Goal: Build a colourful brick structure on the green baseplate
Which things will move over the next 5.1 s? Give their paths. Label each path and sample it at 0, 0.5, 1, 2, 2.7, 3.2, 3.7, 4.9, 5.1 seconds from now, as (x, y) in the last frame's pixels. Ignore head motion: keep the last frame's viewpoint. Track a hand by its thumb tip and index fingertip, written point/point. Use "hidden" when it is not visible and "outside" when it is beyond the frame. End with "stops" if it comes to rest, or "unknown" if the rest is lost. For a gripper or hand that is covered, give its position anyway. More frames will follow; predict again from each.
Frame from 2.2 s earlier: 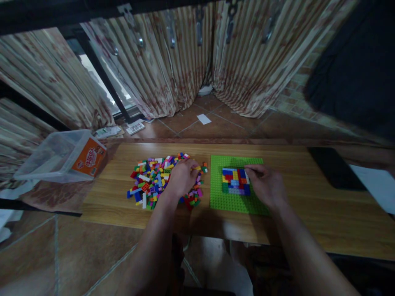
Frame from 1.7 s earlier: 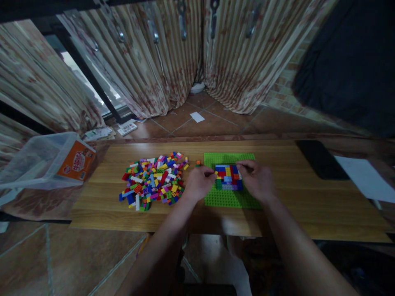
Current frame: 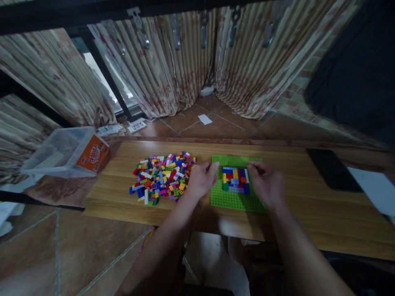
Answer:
lime green brick: hidden hidden hidden hidden (175, 190) (177, 185) (193, 175) (227, 202) (227, 202)
left hand: (220, 164)/(216, 175) (162, 143)/(169, 150) (136, 146)/(141, 151) (131, 152)/(133, 154) (138, 151)/(139, 153) (140, 151)/(140, 153) (194, 166)/(193, 168) (219, 175)/(222, 175) (218, 175)/(222, 175)
right hand: (250, 165)/(245, 165) (212, 183)/(207, 183) (186, 198)/(182, 196) (186, 183)/(183, 177) (182, 187)/(179, 183) (181, 187)/(179, 187) (194, 178)/(193, 176) (236, 181)/(234, 180) (232, 199)/(229, 193)

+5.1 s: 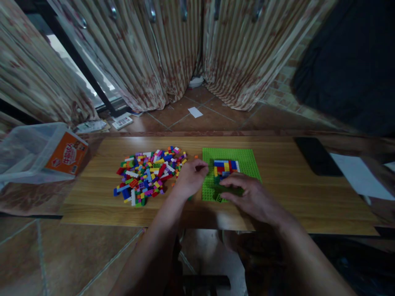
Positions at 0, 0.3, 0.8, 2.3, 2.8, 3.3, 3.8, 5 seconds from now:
lime green brick: (218, 198) (217, 200) (221, 176) stops
left hand: (208, 170)/(212, 169) (211, 171)/(214, 172) (212, 172)/(215, 173) (212, 176)/(215, 179) (212, 175)/(213, 176) (214, 174)/(214, 175) (212, 174)/(214, 175) (216, 174)/(215, 173)
right hand: (223, 193)/(220, 187) (218, 203)/(214, 202) (224, 177)/(220, 176) (223, 178)/(219, 174) (224, 177)/(219, 173) (223, 177)/(218, 174) (227, 172)/(222, 167) (224, 169)/(223, 170)

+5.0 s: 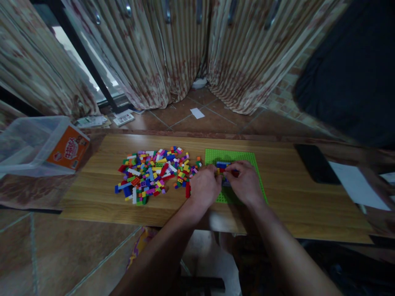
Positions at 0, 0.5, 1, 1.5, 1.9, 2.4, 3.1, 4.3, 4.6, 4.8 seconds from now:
small pink brick: hidden (200, 187) (200, 187) (199, 186) (205, 186) (250, 173) (237, 173) stops
left hand: (218, 176)/(217, 175) (198, 155)/(201, 158) (158, 143)/(159, 144) (161, 145)/(161, 144) (175, 146)/(172, 147) (193, 152)/(192, 152) (209, 165)/(213, 166) (207, 166)/(211, 167) (207, 166)/(211, 167) (203, 164)/(208, 167)
right hand: (226, 171)/(225, 172) (245, 160)/(241, 162) (198, 196)/(195, 187) (198, 190)/(194, 187) (207, 189)/(201, 186) (250, 175)/(248, 170) (241, 176)/(236, 179) (237, 171)/(240, 169) stops

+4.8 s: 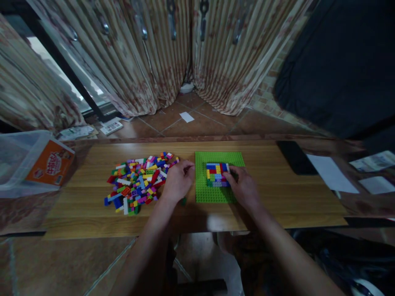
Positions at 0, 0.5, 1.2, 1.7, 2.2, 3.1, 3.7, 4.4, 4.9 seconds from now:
left hand: (193, 168)/(197, 169) (180, 161)/(184, 162) (184, 165)/(188, 166) (181, 162)/(184, 163) (160, 154)/(163, 154) (112, 154)/(115, 155) (61, 171)/(66, 170) (57, 175)/(64, 174) (58, 175)/(63, 174)
right hand: (225, 172)/(227, 168) (238, 162)/(234, 167) (225, 173)/(228, 169) (241, 162)/(237, 167) (205, 184)/(202, 184) (182, 188)/(178, 188) (149, 204)/(145, 194) (163, 187)/(160, 182) (148, 192)/(144, 193)

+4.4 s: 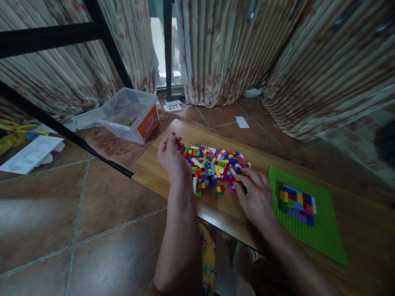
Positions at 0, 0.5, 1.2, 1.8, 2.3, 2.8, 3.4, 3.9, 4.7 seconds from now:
small blue brick: hidden hidden hidden (278, 177) (298, 189) (357, 208) (333, 211) (322, 214) (312, 212)
left hand: (174, 134)/(176, 135) (175, 134)/(175, 134) (187, 132)/(187, 134) (281, 181)/(277, 186) (299, 194)/(290, 199) (246, 176)/(246, 177) (260, 176)/(262, 180) (275, 188)/(275, 192) (275, 187)/(275, 192)
right hand: (236, 184)/(232, 177) (219, 181)/(213, 180) unknown

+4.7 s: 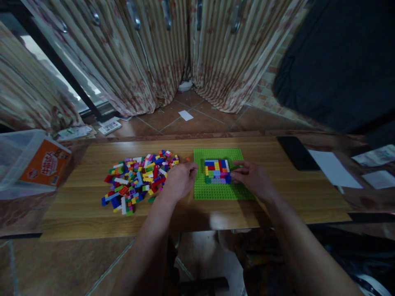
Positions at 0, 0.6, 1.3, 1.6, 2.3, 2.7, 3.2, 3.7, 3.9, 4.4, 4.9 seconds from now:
small red brick: hidden hidden hidden hidden hidden hidden hidden hidden hidden (157, 167) (169, 160)
left hand: (195, 171)/(199, 174) (194, 172)/(198, 174) (193, 171)/(197, 172) (193, 172)/(197, 174) (194, 172)/(198, 173) (192, 173)/(197, 174) (187, 173)/(192, 174) (148, 173)/(153, 166) (150, 179)/(153, 165) (156, 172)/(156, 167) (168, 166)/(172, 165)
right hand: (229, 174)/(232, 165) (226, 176)/(230, 165) (232, 169)/(232, 165) (227, 170)/(231, 166) (225, 172)/(229, 167) (228, 169)/(229, 167) (228, 162)/(227, 161) (211, 164)/(209, 164) (210, 164)/(208, 164) (228, 157)/(225, 157) (231, 157)/(227, 156)

